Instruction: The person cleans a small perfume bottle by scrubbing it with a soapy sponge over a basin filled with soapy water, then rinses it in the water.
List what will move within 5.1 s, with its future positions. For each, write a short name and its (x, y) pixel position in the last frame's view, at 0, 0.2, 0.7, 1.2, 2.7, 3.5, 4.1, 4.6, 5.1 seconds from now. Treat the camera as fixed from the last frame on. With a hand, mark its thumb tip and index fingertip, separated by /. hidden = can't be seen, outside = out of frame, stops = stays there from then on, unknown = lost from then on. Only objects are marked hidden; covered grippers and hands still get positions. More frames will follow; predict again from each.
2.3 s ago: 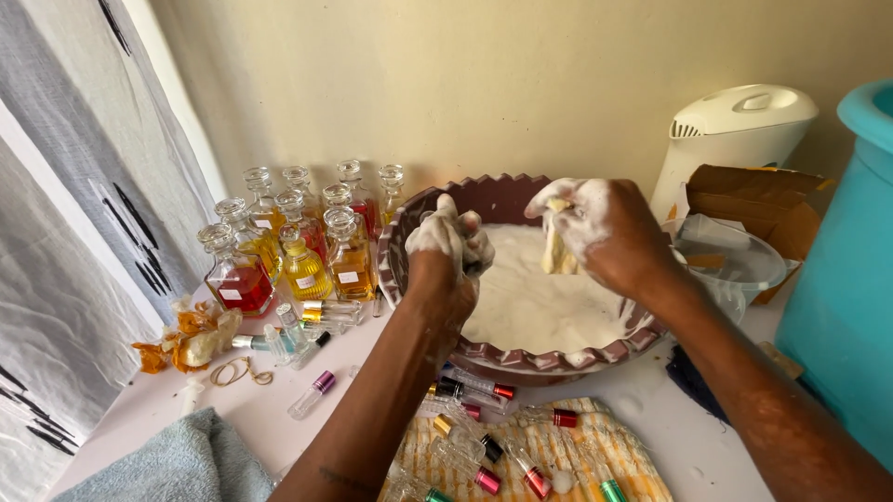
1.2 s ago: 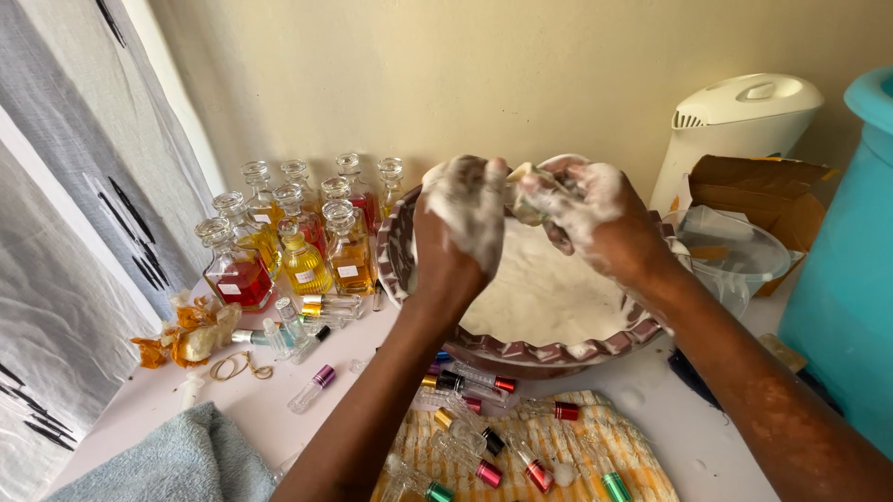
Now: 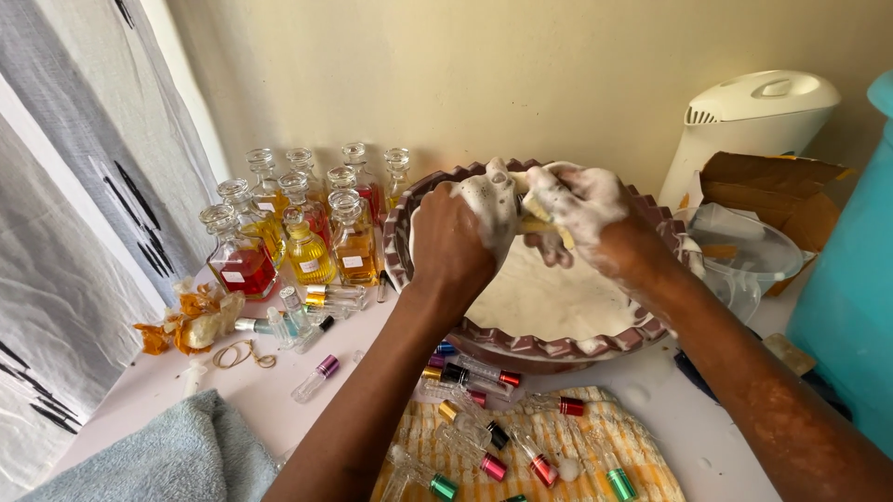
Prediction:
yellow and green sponge: (536, 212) (536, 197) (554, 227) (544, 218) (558, 224) (569, 227) (536, 210) (554, 222) (557, 213)
small perfume bottle with dark top: (513, 209) (508, 205) (521, 208) (511, 211) (514, 222) (527, 231) (521, 225) (516, 220) (520, 210)
left hand: (506, 197)/(491, 222) (499, 188)/(487, 223) (503, 191)/(492, 220) (498, 202)/(490, 213) (545, 252)/(537, 225) (526, 237)/(534, 228) (505, 194)/(509, 204) (513, 204)/(507, 204) (514, 211)/(508, 190)
right hand: (537, 183)/(535, 184) (536, 219)/(535, 193) (540, 206)/(527, 205) (555, 172)/(522, 192) (539, 228)/(531, 201) (576, 229)/(568, 207) (534, 224)/(533, 192) (539, 220)/(543, 221) (538, 224)/(538, 189)

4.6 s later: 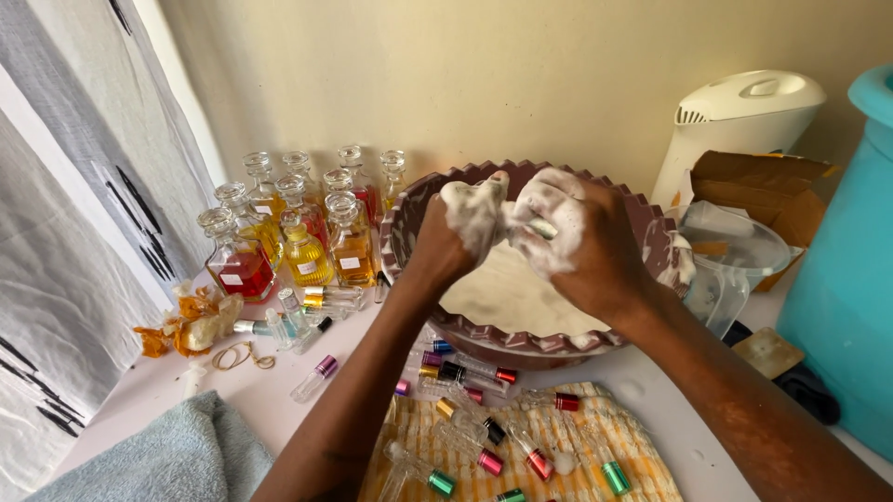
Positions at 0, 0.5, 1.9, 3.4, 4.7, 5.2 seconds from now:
yellow and green sponge: (536, 226) (539, 217) (538, 213) (500, 218) (515, 208) (510, 206)
small perfume bottle with dark top: (502, 223) (507, 213) (487, 223) (476, 213) (488, 213) (481, 203)
left hand: (499, 207)/(493, 207) (500, 214)/(495, 193) (493, 232)/(494, 224) (477, 213)/(475, 220) (483, 210)/(483, 211) (488, 190)/(488, 194)
right hand: (521, 224)/(525, 225) (520, 229)/(519, 194) (496, 222)/(504, 219) (500, 232)/(497, 226) (511, 213)/(520, 220) (497, 231)/(498, 197)

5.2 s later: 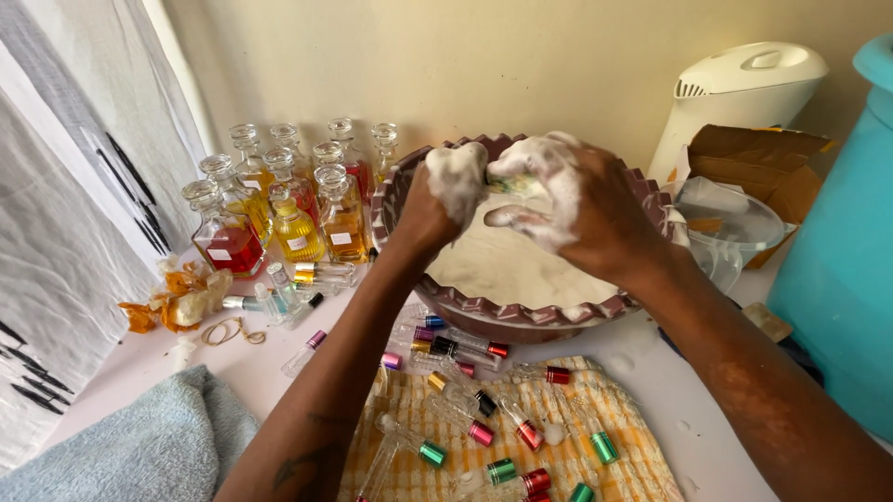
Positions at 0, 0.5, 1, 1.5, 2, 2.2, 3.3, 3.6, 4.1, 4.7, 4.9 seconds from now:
yellow and green sponge: (519, 185) (534, 195) (517, 182) (521, 185) (537, 173) (508, 170) (522, 165) (537, 180) (535, 170) (548, 177) (543, 174)
small perfume bottle with dark top: (487, 183) (502, 190) (493, 183) (484, 175) (481, 172) (479, 171) (495, 174) (497, 173) (501, 170) (512, 168) (497, 175)
left hand: (495, 169)/(494, 173) (489, 172)/(486, 182) (483, 160)/(479, 180) (484, 152)/(482, 180) (496, 139)/(503, 184) (500, 131)/(509, 173) (482, 136)/(498, 149) (498, 134)/(500, 166) (508, 138)/(511, 172) (505, 153)/(510, 182) (506, 174)/(497, 168)
right hand: (504, 211)/(507, 175) (521, 192)/(529, 176) (507, 188)/(507, 184) (498, 209)/(503, 168) (498, 182)/(503, 166) (501, 181)/(502, 167) (523, 171)/(516, 159) (531, 190)/(530, 182) (520, 166)/(512, 152) (527, 191)/(528, 158) (515, 193)/(512, 163)

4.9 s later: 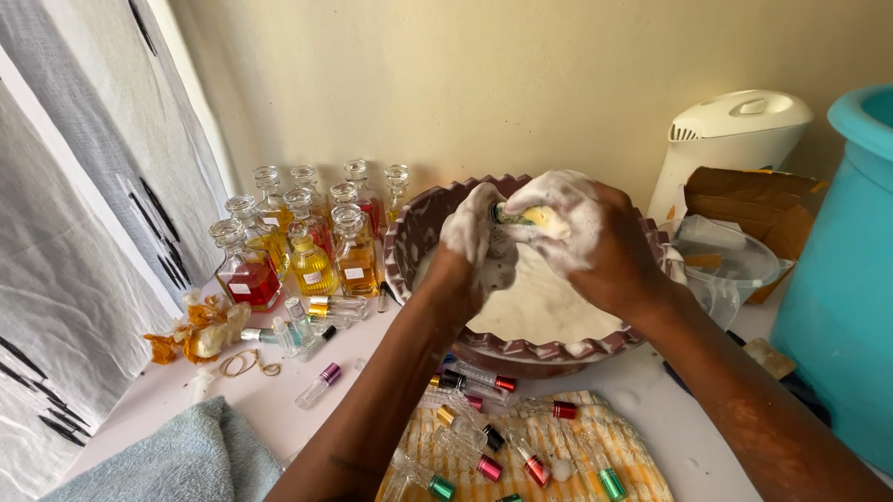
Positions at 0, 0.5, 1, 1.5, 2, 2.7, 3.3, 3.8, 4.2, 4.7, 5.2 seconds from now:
yellow and green sponge: (537, 219) (546, 226) (533, 217) (557, 233) (559, 233) (561, 293) (540, 218) (537, 223) (536, 214) (530, 214) (518, 223)
small perfume bottle with dark top: (497, 215) (501, 214) (506, 214) (514, 231) (520, 245) (476, 209) hidden hidden hidden hidden (491, 217)
left hand: (506, 215)/(497, 208) (500, 194)/(503, 224) (503, 195)/(510, 221) (520, 223)/(524, 232) (523, 221)/(516, 244) (472, 191)/(486, 213) (494, 194)/(501, 227) (505, 200)/(511, 217) (501, 206)/(496, 219) (498, 217)/(493, 201) (494, 216)/(485, 213)
right hand: (512, 236)/(508, 209) (525, 219)/(530, 207) (519, 219)/(519, 213) (546, 209)/(561, 213) (542, 259)/(543, 235) (573, 287)/(546, 272) (518, 216)/(522, 218) (506, 230)/(508, 229) (507, 222)/(505, 202) (504, 215)/(502, 205) (503, 226)/(505, 216)

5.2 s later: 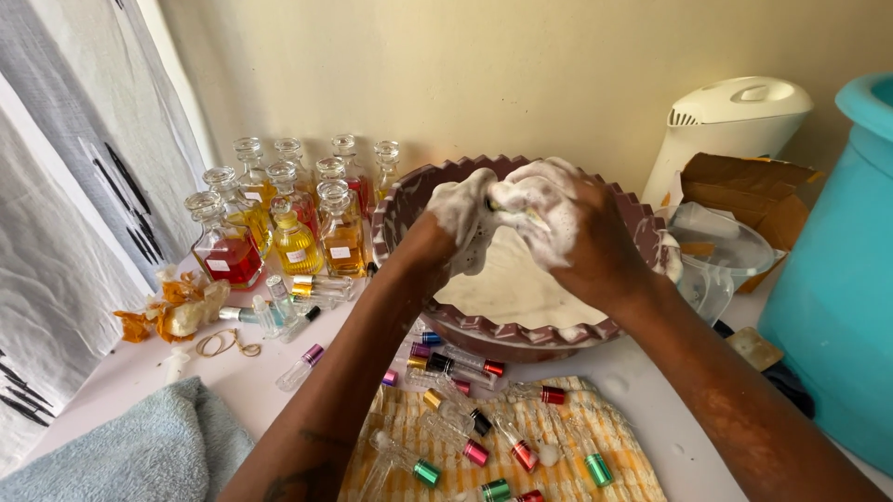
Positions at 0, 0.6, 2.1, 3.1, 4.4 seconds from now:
yellow and green sponge: (522, 212) (530, 211) (535, 196) (539, 204) (532, 194)
left hand: (492, 203)/(484, 199) (498, 185)/(494, 205) (508, 205)/(509, 168) (506, 207)/(500, 209) (500, 189)/(494, 185)
right hand: (505, 215)/(508, 204) (516, 219)/(527, 222) (506, 198)/(505, 187) (511, 210)/(517, 201) (505, 206)/(509, 173)

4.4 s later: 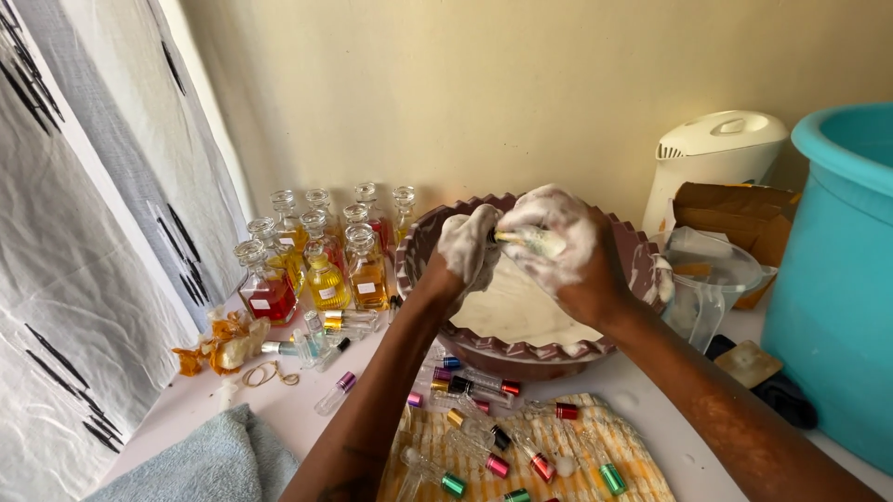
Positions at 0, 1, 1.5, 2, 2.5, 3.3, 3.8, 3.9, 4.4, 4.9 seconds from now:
yellow and green sponge: (523, 240) (520, 244) (516, 246) (525, 263) (515, 247) (513, 246) (524, 263) (527, 269) (513, 248) (513, 261)
small perfume bottle with dark top: (491, 237) (496, 244) (488, 238) hidden hidden (490, 243) (495, 269) (493, 265) (488, 246) hidden
left hand: (498, 232)/(492, 229) (502, 223)/(503, 249) (493, 247)/(493, 249) (497, 244)/(494, 251) (487, 243)/(487, 251) (486, 249)/(489, 250) (482, 248)/(488, 246) (479, 247)/(486, 244) (477, 247)/(489, 242) (479, 244)/(486, 231)
right hand: (500, 252)/(500, 222) (513, 247)/(514, 242) (506, 262)/(509, 238) (518, 256)/(512, 247) (512, 249)/(511, 248) (514, 249)/(511, 252) (522, 261)/(524, 249) (513, 261)/(515, 255) (512, 252)/(515, 254) (496, 247)/(501, 244)

